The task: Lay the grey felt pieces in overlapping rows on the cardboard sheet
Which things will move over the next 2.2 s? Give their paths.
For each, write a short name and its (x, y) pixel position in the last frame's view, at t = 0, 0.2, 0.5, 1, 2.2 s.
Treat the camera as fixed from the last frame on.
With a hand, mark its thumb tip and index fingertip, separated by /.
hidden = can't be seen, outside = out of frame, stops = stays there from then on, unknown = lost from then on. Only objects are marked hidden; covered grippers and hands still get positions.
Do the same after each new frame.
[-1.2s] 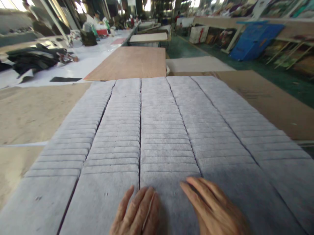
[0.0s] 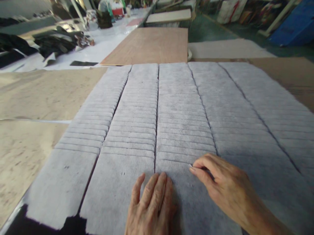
right hand: (197, 165)/(199, 173) (196, 162)/(199, 173) (197, 162)/(199, 172) (197, 161)/(197, 171) (225, 170)/(219, 160)

